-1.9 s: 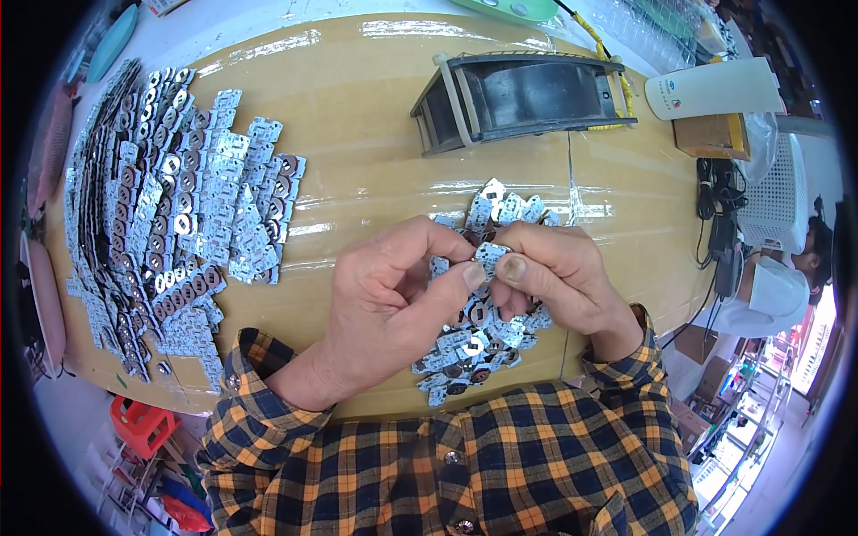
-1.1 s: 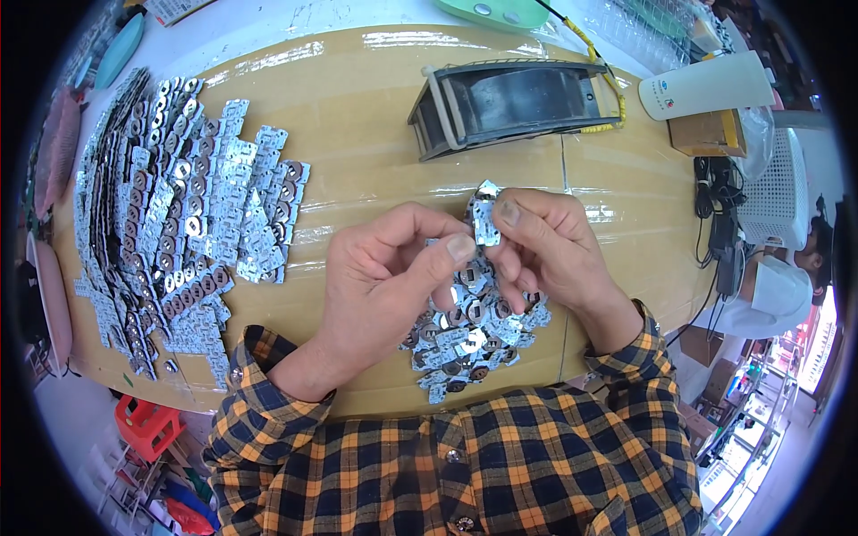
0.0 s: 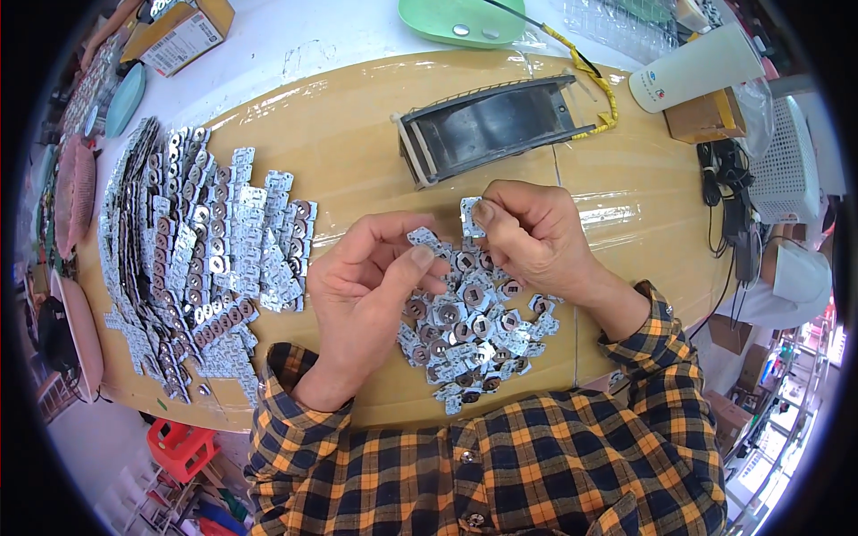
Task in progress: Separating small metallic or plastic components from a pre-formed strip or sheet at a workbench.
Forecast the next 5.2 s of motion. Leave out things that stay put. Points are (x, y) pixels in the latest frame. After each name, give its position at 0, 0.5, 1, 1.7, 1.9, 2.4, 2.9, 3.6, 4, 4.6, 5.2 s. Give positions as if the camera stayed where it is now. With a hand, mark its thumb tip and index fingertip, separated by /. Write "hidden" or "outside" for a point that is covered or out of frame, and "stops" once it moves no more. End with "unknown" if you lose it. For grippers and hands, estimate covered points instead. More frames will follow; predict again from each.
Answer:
small white circuit board piece: (472, 217) (481, 207) (485, 206) (491, 198) (482, 205) (476, 210) (469, 216) (465, 226) (465, 227) (469, 249) hidden
small white circuit board piece: (426, 244) (428, 239) (432, 238) (430, 240) (431, 241) (432, 240) (428, 234) (431, 230) (434, 231) (448, 282) (453, 259)
left hand: (424, 248)/(429, 223) (425, 243)/(431, 222) (426, 247)/(430, 223) (428, 248)/(431, 224) (427, 249)/(431, 225) (431, 248)/(430, 227) (424, 242)/(421, 216) (427, 243)/(421, 219) (427, 245)/(424, 219) (435, 277)/(444, 264) (445, 267)/(445, 251)
right hand: (481, 208)/(492, 240) (487, 202)/(496, 232) (492, 194)/(501, 227) (499, 183)/(510, 225) (492, 188)/(503, 231) unknown

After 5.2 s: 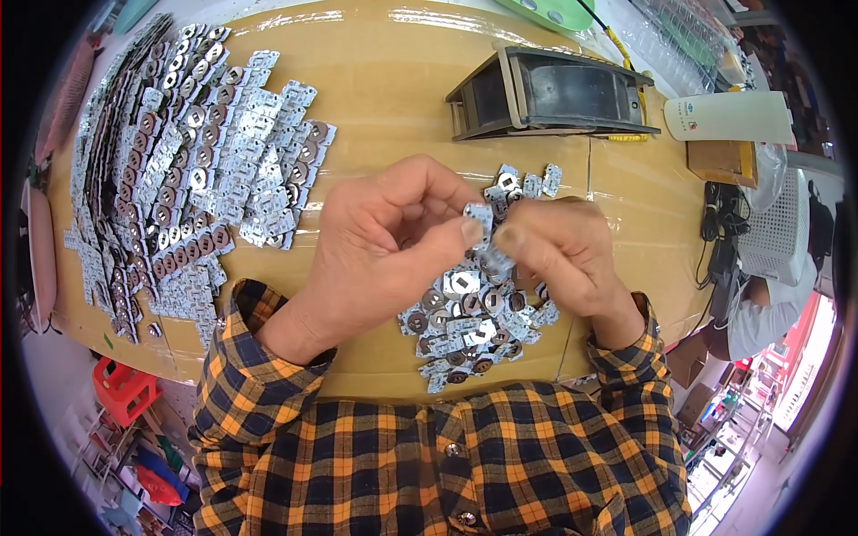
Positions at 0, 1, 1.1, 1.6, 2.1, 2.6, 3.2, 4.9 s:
small white circuit board piece: (479, 221) (505, 225) (508, 219) (497, 190) hidden hidden hidden hidden
strip of white circuit boards: hidden hidden hidden hidden hidden (416, 201) (465, 280) (463, 234)
left hand: (469, 228)/(470, 211) (482, 227)/(495, 218) (484, 217)/(497, 208) (479, 222)/(477, 199) (351, 164)/(316, 148) (398, 215)/(398, 192) (471, 303)/(479, 283) (447, 240)/(447, 226)
right hand: (519, 229)/(521, 255) (521, 193)/(524, 253) (520, 188)/(524, 249) (519, 166)/(520, 226) (539, 177)/(537, 218) (545, 188)/(537, 236) (523, 246)/(520, 277) (510, 199)/(515, 246)

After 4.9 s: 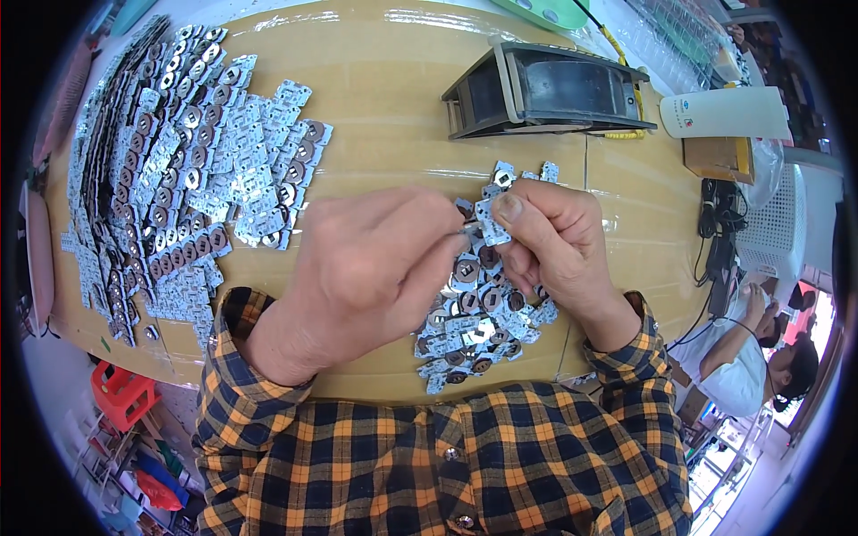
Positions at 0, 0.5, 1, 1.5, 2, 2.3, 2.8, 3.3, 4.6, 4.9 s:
strip of white circuit boards: (461, 233) (445, 247) (437, 252) (447, 256) (432, 228) (471, 217) (446, 246) (440, 235) (457, 214) (485, 243)
left hand: (445, 240)/(445, 225) (453, 248)/(463, 236) (458, 256)/(448, 254) (470, 266)/(463, 256) (454, 226)/(460, 204) (448, 217)/(465, 200) (458, 249)/(468, 230) (450, 237)/(474, 222) (461, 228)/(459, 208) (472, 254)/(479, 240)
right hand: (508, 197)/(513, 245) (498, 242)/(515, 257) (514, 239)/(523, 264) (500, 264)/(510, 280) (523, 189)/(517, 235) (506, 204)/(509, 244) (516, 195)/(517, 234) (510, 233)/(511, 233) (513, 200)/(522, 243) (524, 188)/(521, 236)

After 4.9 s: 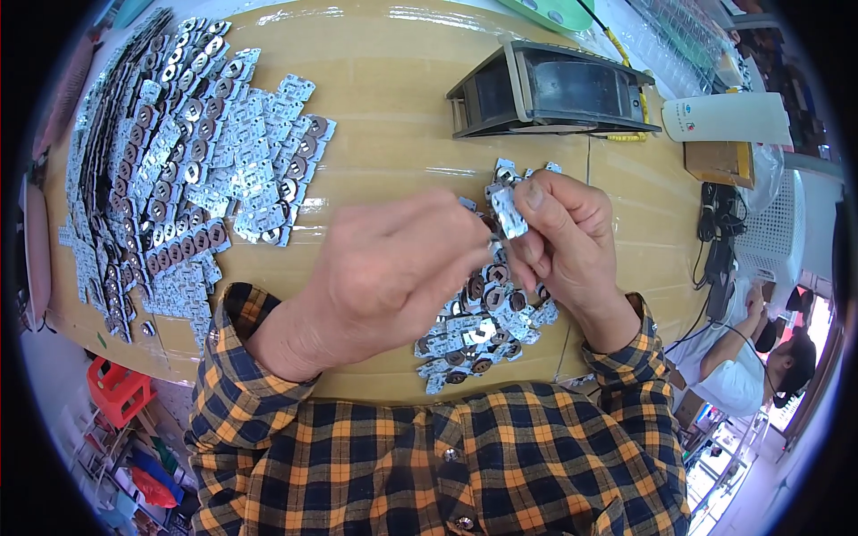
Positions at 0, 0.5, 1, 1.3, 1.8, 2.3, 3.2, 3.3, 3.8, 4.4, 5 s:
strip of white circuit boards: (488, 241) (479, 233) (462, 231) (471, 245) (479, 233) (479, 221) (480, 232) (464, 221) (494, 242) (482, 227) (486, 219)
left hand: (474, 253)/(483, 238) (460, 221)/(475, 199) (470, 246)/(478, 217) (471, 257)/(485, 228) (477, 235)/(473, 212) (462, 223)/(480, 202) (454, 230)/(470, 207) (457, 233)/(470, 208) (475, 240)/(478, 221) (463, 231)/(479, 208) (467, 227)/(477, 208)
right hand: (527, 187)/(524, 235) (495, 247)/(510, 246) (516, 243)/(517, 250) (510, 252)/(516, 253) (518, 227)/(519, 253) (520, 205)/(526, 248) (494, 238)/(507, 239) (504, 236)/(512, 237) (509, 244)/(510, 254) (521, 207)/(515, 247) (519, 197)/(519, 236)

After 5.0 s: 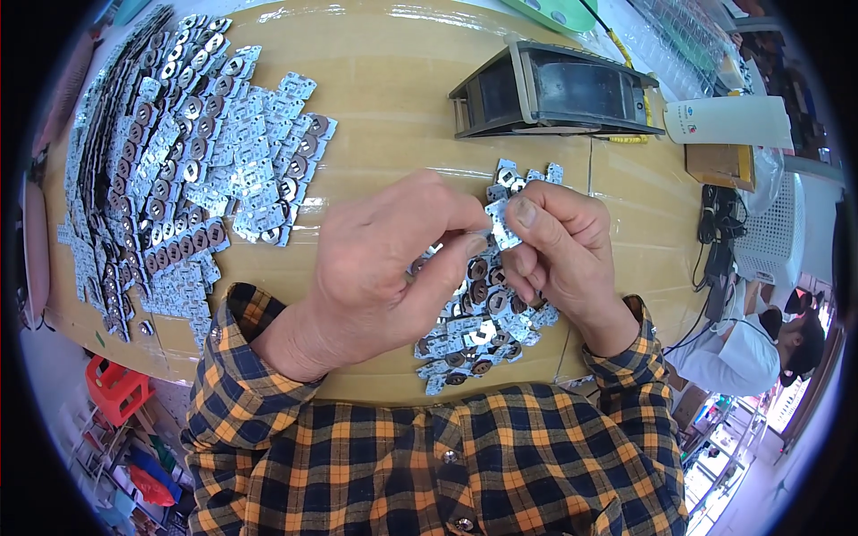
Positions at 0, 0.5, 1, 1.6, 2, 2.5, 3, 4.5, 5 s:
strip of white circuit boards: (480, 234) (500, 237) (502, 234) (490, 235) (482, 227) (460, 235) hidden hidden hidden
strip of white circuit boards: hidden hidden hidden hidden hidden hidden hidden (425, 288) (411, 244)
left hand: (461, 242)/(471, 224) (487, 242)/(476, 226) (497, 240)/(492, 225) (477, 238)/(484, 227) (473, 259)/(467, 212) (435, 254)/(419, 243) (272, 192)/(275, 153) (429, 319)/(446, 259) (415, 270)/(399, 233)
right hand: (514, 210)/(513, 249) (533, 226)/(532, 246) (528, 223)/(527, 254) (510, 212)/(505, 256) (503, 213)/(496, 250) (483, 205)/(475, 242) (441, 229)/(462, 226) (493, 245)/(493, 271) (510, 262)/(507, 285)

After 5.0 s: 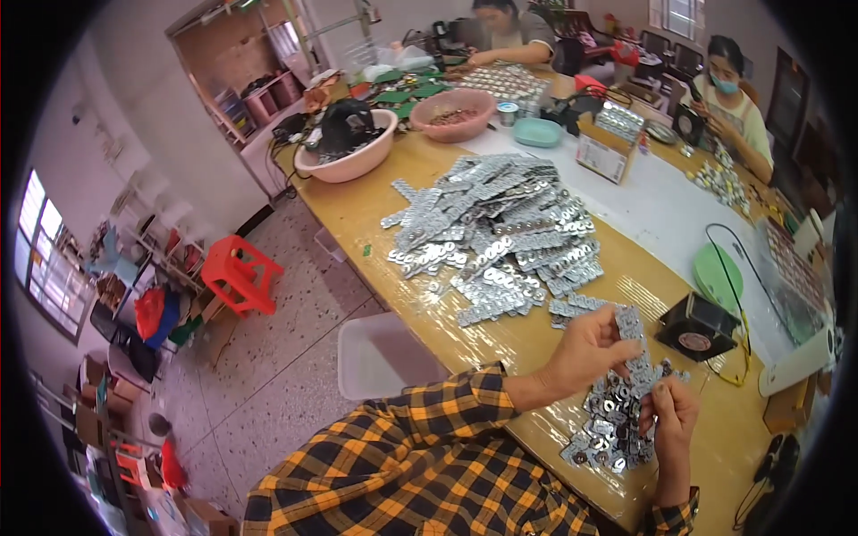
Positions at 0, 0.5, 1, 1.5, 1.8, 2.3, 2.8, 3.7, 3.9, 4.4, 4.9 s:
strip of white circuit boards: (634, 348) (638, 353) (639, 354) (649, 356) (642, 371) (638, 375) (652, 372) (653, 371) (643, 364) (633, 378) (635, 369)
left hand: (639, 347)/(638, 335) (632, 348)/(634, 333) (633, 351)/(636, 338) (637, 363)/(644, 343) (647, 371)/(644, 373) (640, 379)/(637, 380) (642, 373)/(655, 365) (643, 371)/(651, 366) (646, 361)/(656, 355) (640, 381)/(639, 380) (648, 381)/(644, 379)
right hand: (661, 385)/(650, 406) (679, 373)/(665, 394) (683, 368)/(669, 393) (665, 367)/(657, 384) (669, 377)/(653, 395) (662, 378)/(654, 396) (667, 375)/(655, 393) (672, 371)/(659, 391) (656, 380)/(650, 393) (658, 383)/(651, 398) (673, 374)/(663, 397)

